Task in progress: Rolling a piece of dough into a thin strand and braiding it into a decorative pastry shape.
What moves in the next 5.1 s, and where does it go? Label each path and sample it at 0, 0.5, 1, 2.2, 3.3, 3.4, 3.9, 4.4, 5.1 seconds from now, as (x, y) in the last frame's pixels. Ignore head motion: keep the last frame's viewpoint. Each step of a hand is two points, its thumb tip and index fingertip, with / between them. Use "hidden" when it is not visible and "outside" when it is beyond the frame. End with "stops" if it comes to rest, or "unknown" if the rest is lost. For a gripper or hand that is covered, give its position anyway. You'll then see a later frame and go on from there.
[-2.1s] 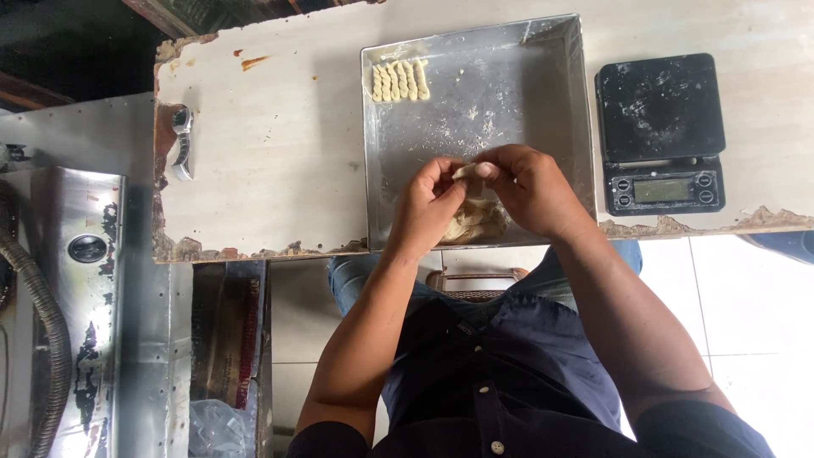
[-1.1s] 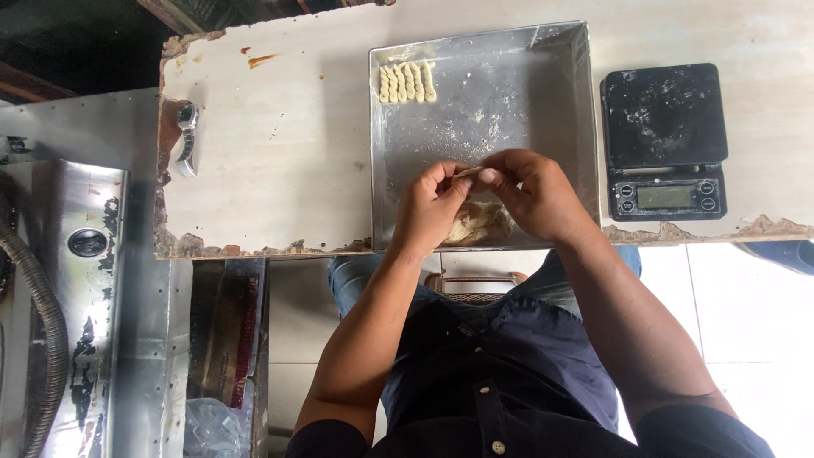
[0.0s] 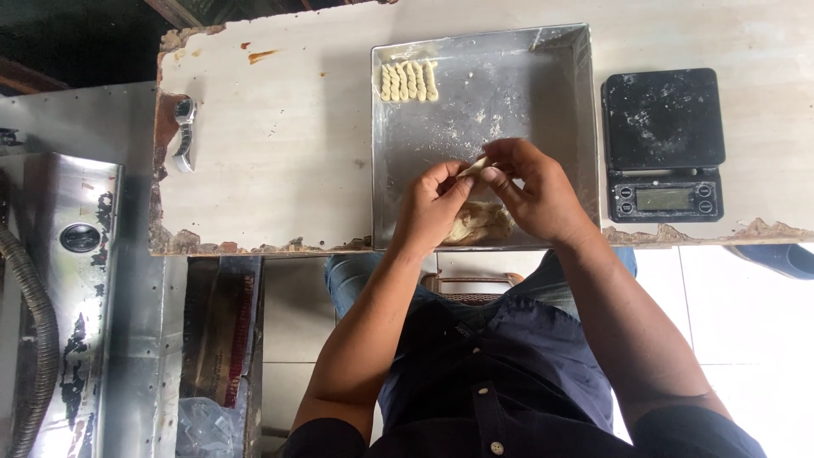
left hand: (477, 180)/(480, 169) (478, 182)/(481, 172) (475, 179)/(478, 168) (466, 183)/(460, 167) (475, 186)/(460, 142) (474, 186)/(463, 145) (479, 183)/(480, 163) (476, 181)/(478, 169) (476, 180)/(474, 169)
right hand: (485, 171)/(486, 150) (483, 180)/(487, 145) (484, 176)/(483, 151) (483, 180)/(499, 149) (484, 174)/(486, 171) stops

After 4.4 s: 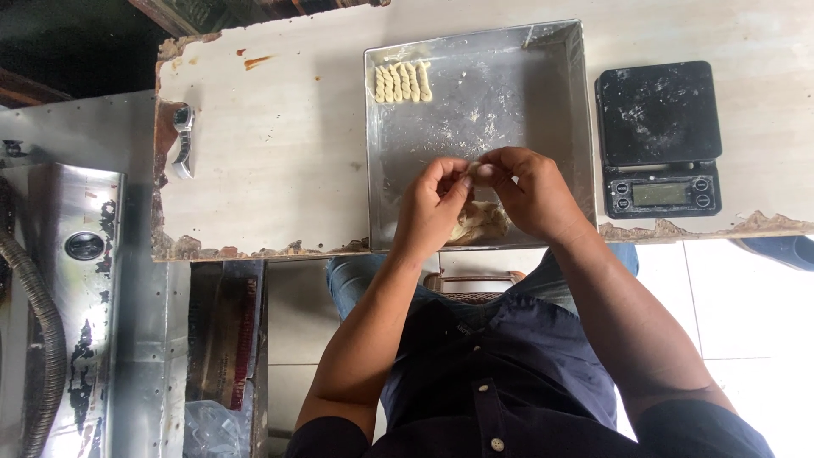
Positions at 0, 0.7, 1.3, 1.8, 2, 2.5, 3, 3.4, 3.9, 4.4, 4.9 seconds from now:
right hand: (480, 170)/(478, 167) (483, 173)/(482, 168) (477, 169)/(478, 166) (475, 175)/(477, 167) (480, 176)/(480, 173) (481, 182)/(485, 145) (482, 184)/(488, 139) (477, 182)/(486, 137) (479, 181)/(484, 146) (479, 176)/(481, 165) (478, 180)/(484, 151)

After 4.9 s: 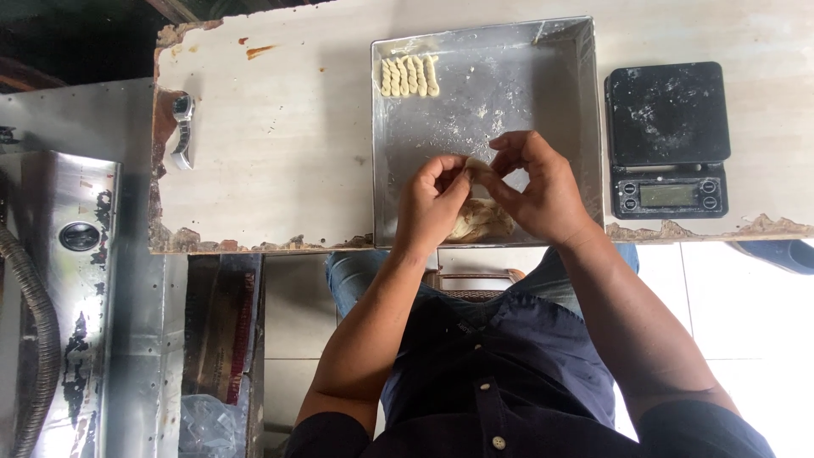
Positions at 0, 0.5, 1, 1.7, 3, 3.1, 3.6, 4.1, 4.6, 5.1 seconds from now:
right hand: (486, 177)/(493, 147) (490, 174)/(496, 165) (487, 176)/(485, 169) (483, 173)/(486, 160) (484, 171)/(487, 164) (480, 174)/(486, 165) (481, 173)/(486, 163) (484, 175)/(487, 169) (487, 179)/(495, 145) (489, 170)/(492, 164)

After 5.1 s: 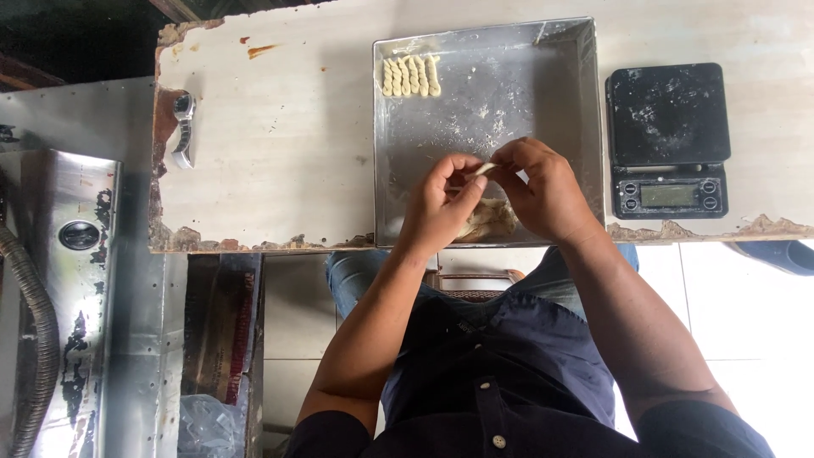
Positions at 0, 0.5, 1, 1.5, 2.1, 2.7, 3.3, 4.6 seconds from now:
right hand: (492, 169)/(495, 163) (487, 180)/(498, 139) (489, 168)/(487, 164) (491, 173)/(499, 128) (487, 181)/(498, 129) (490, 177)/(499, 143) (494, 178)/(500, 137) (495, 169)/(498, 171)

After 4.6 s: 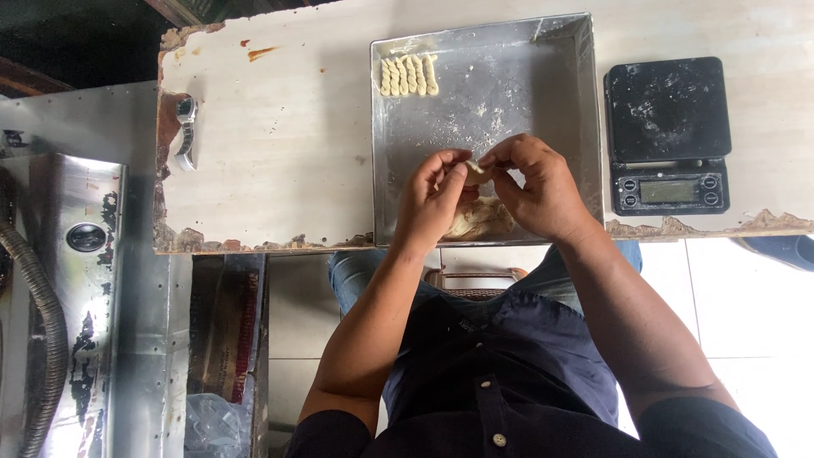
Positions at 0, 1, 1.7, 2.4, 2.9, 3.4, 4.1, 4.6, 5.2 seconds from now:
left hand: (468, 169)/(474, 156) (470, 172)/(464, 155) (475, 177)/(465, 141) (479, 175)/(476, 163) (480, 176)/(477, 164) (477, 177)/(477, 165) (473, 175)/(472, 163) (479, 179)/(477, 165) (475, 178)/(478, 167)

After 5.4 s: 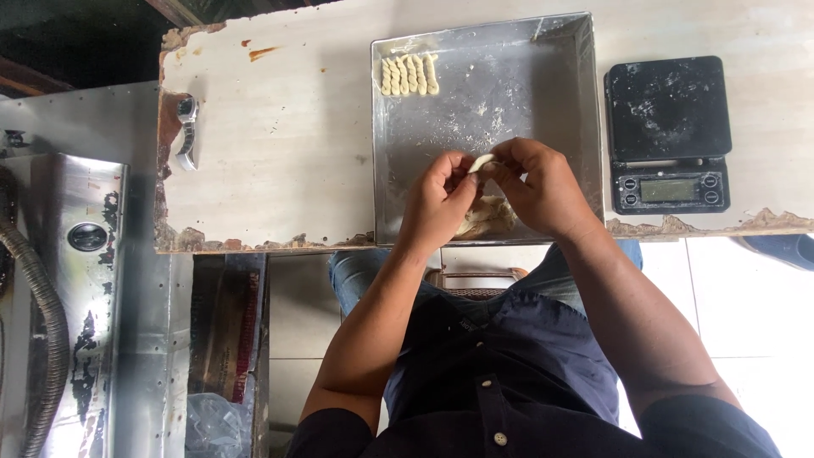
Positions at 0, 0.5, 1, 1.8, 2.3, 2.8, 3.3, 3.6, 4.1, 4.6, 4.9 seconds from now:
left hand: (478, 176)/(481, 165) (477, 177)/(476, 160) (480, 177)/(482, 163) (475, 170)/(474, 154) (476, 172)/(476, 162) (470, 168)/(475, 159) (475, 172)/(470, 157) (465, 169)/(463, 160) (476, 171)/(475, 151) (476, 176)/(475, 142) (482, 176)/(482, 155)
right hand: (487, 167)/(489, 160) (491, 168)/(489, 164) (488, 175)/(495, 140) (490, 165)/(490, 158) (487, 173)/(489, 149) (490, 174)/(484, 174) (490, 171)/(494, 160) (484, 173)/(495, 168) (492, 166)/(494, 152) (487, 162)/(487, 157) (489, 166)/(492, 163)

